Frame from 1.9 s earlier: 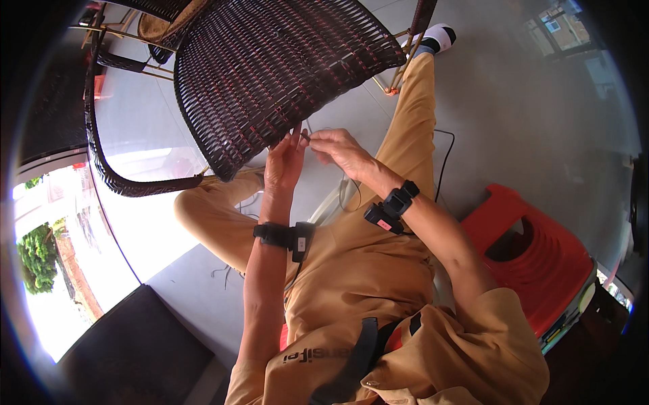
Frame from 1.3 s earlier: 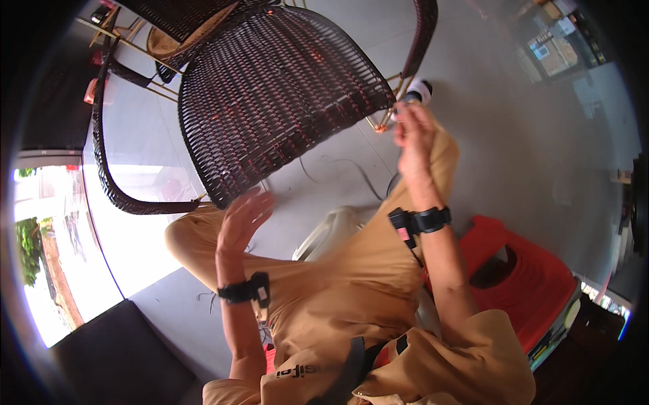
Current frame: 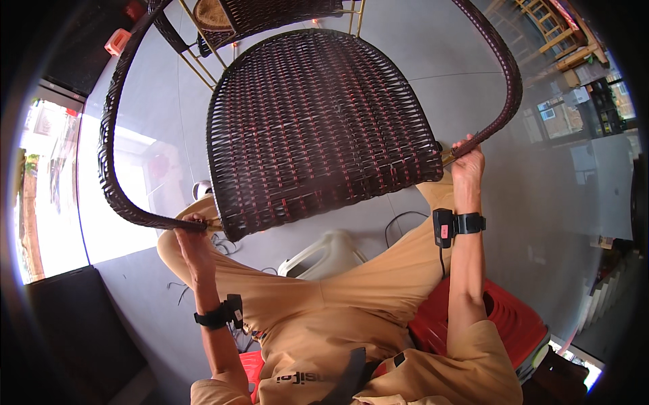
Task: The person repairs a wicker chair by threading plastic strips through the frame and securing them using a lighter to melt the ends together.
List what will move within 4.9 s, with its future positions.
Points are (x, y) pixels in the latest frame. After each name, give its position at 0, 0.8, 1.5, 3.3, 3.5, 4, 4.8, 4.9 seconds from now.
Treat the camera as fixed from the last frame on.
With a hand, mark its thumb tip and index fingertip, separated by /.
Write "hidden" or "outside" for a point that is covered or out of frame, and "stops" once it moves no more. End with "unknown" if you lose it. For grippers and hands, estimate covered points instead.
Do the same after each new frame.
dark brown wicker armchair with gold frame: (319, 127) (316, 129) (319, 140) (312, 114) (307, 111) (316, 109) (323, 125) (318, 125)
dark plastic wicker strip: (401, 216) (450, 169) hidden (324, 237) (320, 225) (322, 223) hidden hidden
left hand: (174, 226)/(194, 217) (151, 189)/(175, 202) (149, 210)/(173, 207) (292, 194)/(303, 156) (293, 195)/(304, 156) (292, 198)/(306, 157) (295, 203)/(306, 157) (294, 204)/(307, 159)
right hand: (473, 138)/(468, 134) (480, 132)/(476, 127) (485, 144)/(481, 142) (322, 207)/(318, 200) (321, 204)/(315, 197) (320, 203)/(317, 196) (314, 210)/(316, 203) (312, 210)/(312, 204)

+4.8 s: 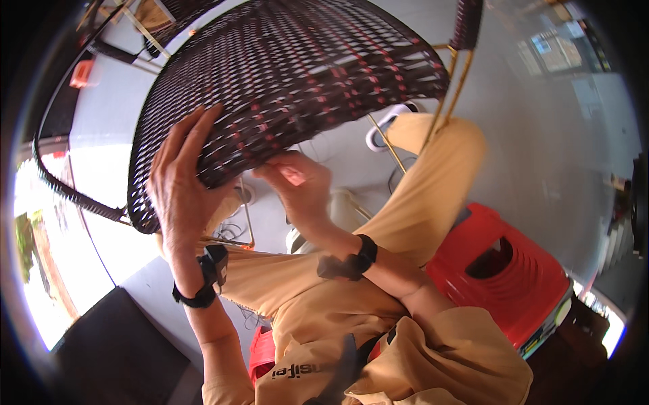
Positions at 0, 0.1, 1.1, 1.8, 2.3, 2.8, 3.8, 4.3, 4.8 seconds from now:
dark brown wicker armchair with gold frame: (279, 71) (277, 72) (265, 80) (253, 84) stops
dark plastic wicker strip: hidden hidden (255, 177) (338, 186) (332, 263) (298, 244) (217, 226) (283, 189) (278, 162)
left hand: (229, 166)/(216, 103) (228, 168)/(217, 105) (230, 177)/(207, 102) (304, 201)/(323, 222) (339, 246)/(341, 262) (229, 225)/(235, 225) (220, 236)/(236, 231) (282, 209)/(292, 201) (249, 179)/(256, 162)
right hand: (260, 170)/(261, 161) (256, 171)/(257, 163) (272, 177)/(272, 174) (424, 210)/(425, 208) (330, 265)/(328, 263) (369, 233)/(367, 228) (277, 221)/(258, 199) (280, 205)/(277, 207) (285, 168)/(279, 160)

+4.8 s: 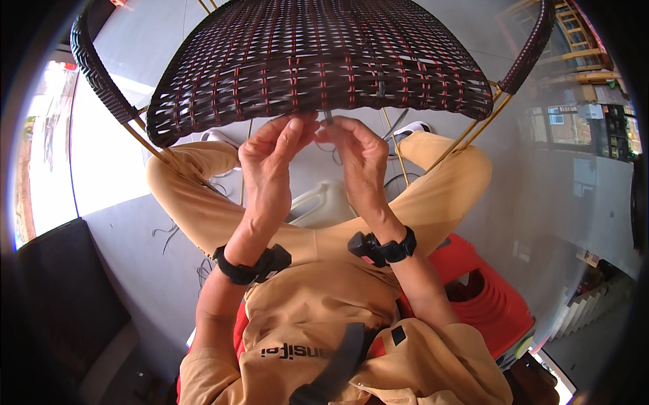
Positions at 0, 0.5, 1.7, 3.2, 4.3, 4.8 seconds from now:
dark brown wicker armchair with gold frame: (316, 43) (316, 43) (330, 41) (310, 43) (314, 50) (314, 50)
dark plastic wicker strip: (328, 122) (321, 132) (349, 161) (320, 158) (317, 147) (315, 155)
left hand: (298, 124)/(307, 113) (300, 118)/(308, 106) (283, 68)/(288, 57) (271, 81)/(276, 72) (296, 118)/(279, 102) (316, 118)/(318, 108)
right hand: (330, 130)/(324, 122) (328, 117)/(321, 113) (349, 112)/(343, 109) (319, 113)/(317, 107) (320, 111)/(320, 103) (319, 109)/(324, 106)

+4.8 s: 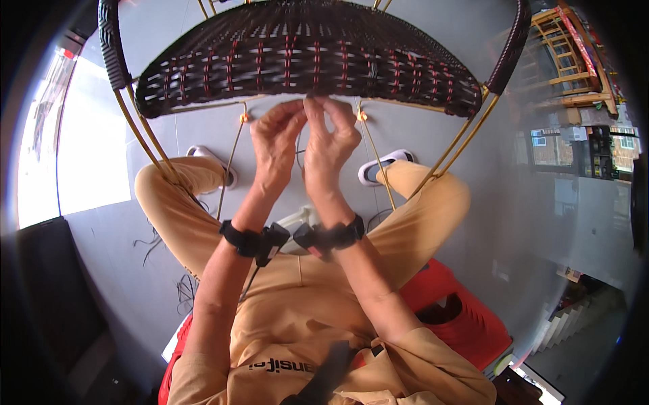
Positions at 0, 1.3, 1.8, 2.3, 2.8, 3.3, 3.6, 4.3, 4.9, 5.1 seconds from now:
dark plastic wicker strip: (298, 150) (303, 153) (307, 152) (308, 144) (318, 95) (321, 99) (327, 127) (331, 142) (325, 94) (325, 94)
left hand: (303, 113)/(306, 103) (307, 106)/(310, 97) (309, 106)/(310, 99) (310, 102)/(312, 97) (314, 103)/(316, 98) (319, 103)/(319, 100) (319, 98)/(323, 97) stops
right hand: (308, 102)/(313, 100) (310, 100)/(315, 98) (312, 102)/(318, 101) (316, 96)/(322, 96) (318, 100)/(325, 98) (365, 40)/(378, 29) (366, 40)/(376, 44) (369, 39)/(377, 41) stops

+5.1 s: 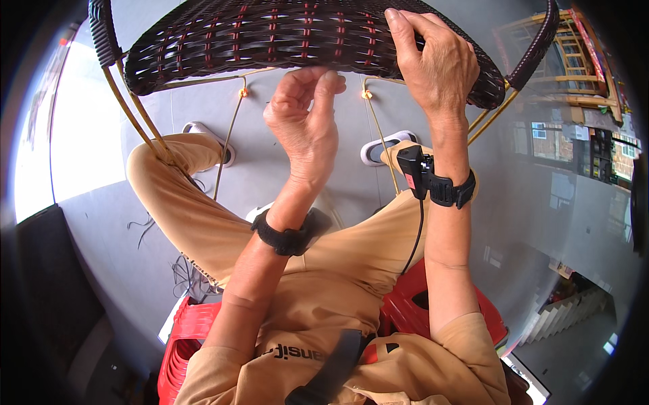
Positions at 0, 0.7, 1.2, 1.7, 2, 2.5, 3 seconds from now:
right hand: (387, 13)/(397, 16) (391, 15)/(398, 21) (392, 33)/(398, 21) (346, 69)/(349, 59) (348, 75)/(349, 68) (347, 69)/(348, 64) (353, 73)/(366, 58)

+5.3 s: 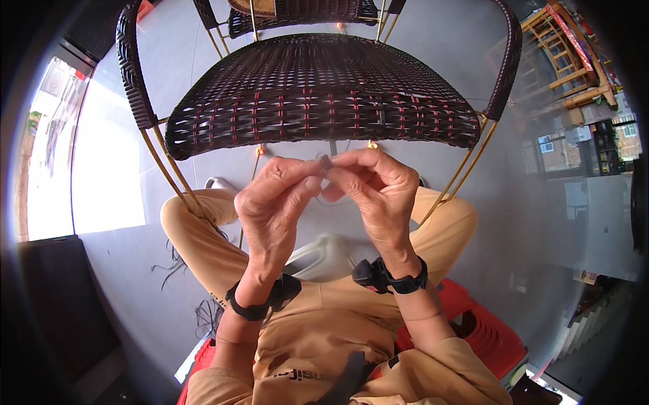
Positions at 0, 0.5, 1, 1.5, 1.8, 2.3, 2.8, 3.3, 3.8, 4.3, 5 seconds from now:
dark plastic wicker strip: (328, 162) (333, 164) (338, 171) (336, 195) (329, 160) (320, 159) (323, 168) (329, 182) stops
left hand: (318, 183)/(317, 161) (315, 188)/(316, 183) (328, 202)/(327, 194) (327, 184)/(350, 163) (334, 193)/(334, 182) (324, 187)/(325, 180) (314, 140)/(319, 127) (318, 137)/(327, 128) (312, 142)/(324, 130) unknown
right hand: (337, 170)/(335, 160) (328, 191)/(327, 184) (337, 210)/(335, 206) (358, 219)/(355, 215) (348, 152)/(345, 150) (339, 148)/(333, 151) (339, 146)/(335, 149) (336, 146)/(336, 146) (337, 144)/(341, 143) stops

